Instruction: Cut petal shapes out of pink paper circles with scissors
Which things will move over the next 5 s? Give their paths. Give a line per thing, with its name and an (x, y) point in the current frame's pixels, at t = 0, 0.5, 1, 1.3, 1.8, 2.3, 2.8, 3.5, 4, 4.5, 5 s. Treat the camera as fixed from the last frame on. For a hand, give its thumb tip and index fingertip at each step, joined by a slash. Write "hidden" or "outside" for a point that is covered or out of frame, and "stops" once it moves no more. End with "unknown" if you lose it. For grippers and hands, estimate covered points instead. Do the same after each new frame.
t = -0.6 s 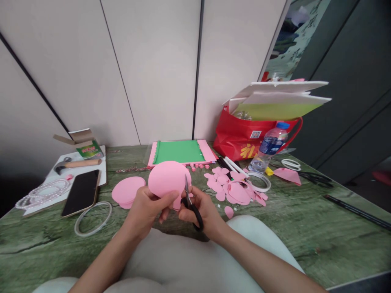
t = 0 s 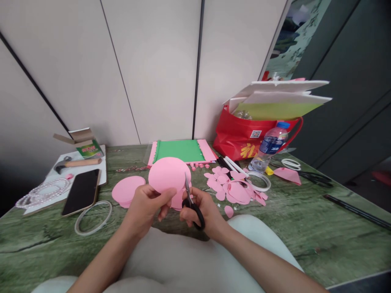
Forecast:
left hand: (178, 191)/(170, 205) (178, 192)/(168, 208) (179, 193)/(168, 206) (179, 191)/(168, 203) (174, 185)/(171, 196) (178, 192)/(166, 206) (177, 192)/(167, 202) (174, 185)/(171, 196) (179, 192)/(168, 203) (178, 191)/(170, 201) (175, 189)/(166, 201)

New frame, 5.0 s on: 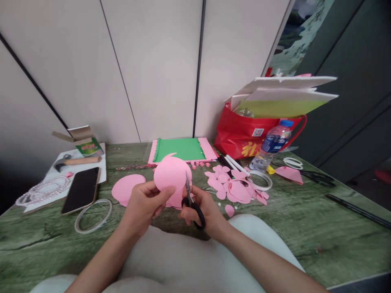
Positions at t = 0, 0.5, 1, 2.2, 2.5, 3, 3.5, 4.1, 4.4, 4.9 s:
left hand: (175, 188)/(165, 200) (172, 183)/(170, 194) (176, 190)/(169, 202) (174, 185)/(171, 194) (176, 189)/(168, 201) (178, 190)/(173, 197) (176, 189)/(172, 198) (173, 186)/(165, 199) (172, 186)/(164, 199) (175, 190)/(169, 201)

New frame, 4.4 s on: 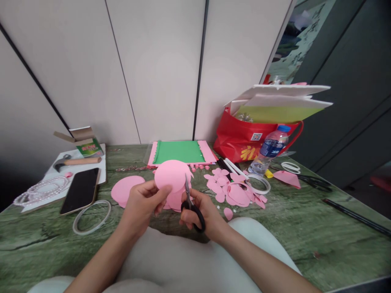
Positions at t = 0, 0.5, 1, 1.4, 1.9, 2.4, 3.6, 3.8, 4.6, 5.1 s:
left hand: (172, 187)/(164, 200) (176, 192)/(169, 202) (176, 192)/(171, 202) (174, 189)/(167, 202) (172, 185)/(167, 196) (179, 191)/(173, 201) (176, 192)/(171, 199) (175, 191)/(171, 198) (178, 193)/(174, 201) (179, 193)/(174, 201)
right hand: (178, 215)/(182, 203) (178, 215)/(185, 200) (177, 214)/(184, 200) (178, 211)/(183, 202) (177, 212)/(184, 203) (175, 220)/(181, 205) (175, 219)/(181, 203) (176, 217)/(182, 204) (174, 225)/(179, 202) (174, 223)/(181, 204)

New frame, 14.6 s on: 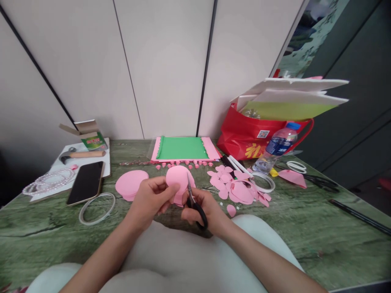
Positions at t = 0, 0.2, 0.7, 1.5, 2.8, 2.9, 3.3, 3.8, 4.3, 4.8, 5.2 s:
left hand: (181, 185)/(175, 196) (181, 184)/(173, 195) (184, 187)/(178, 198) (184, 190)/(180, 199) (181, 186)/(172, 196) (180, 184)/(171, 195) (178, 181)/(172, 193) (184, 191)/(179, 201) (182, 186)/(174, 196) (175, 179)/(166, 200) (181, 189)/(168, 205)

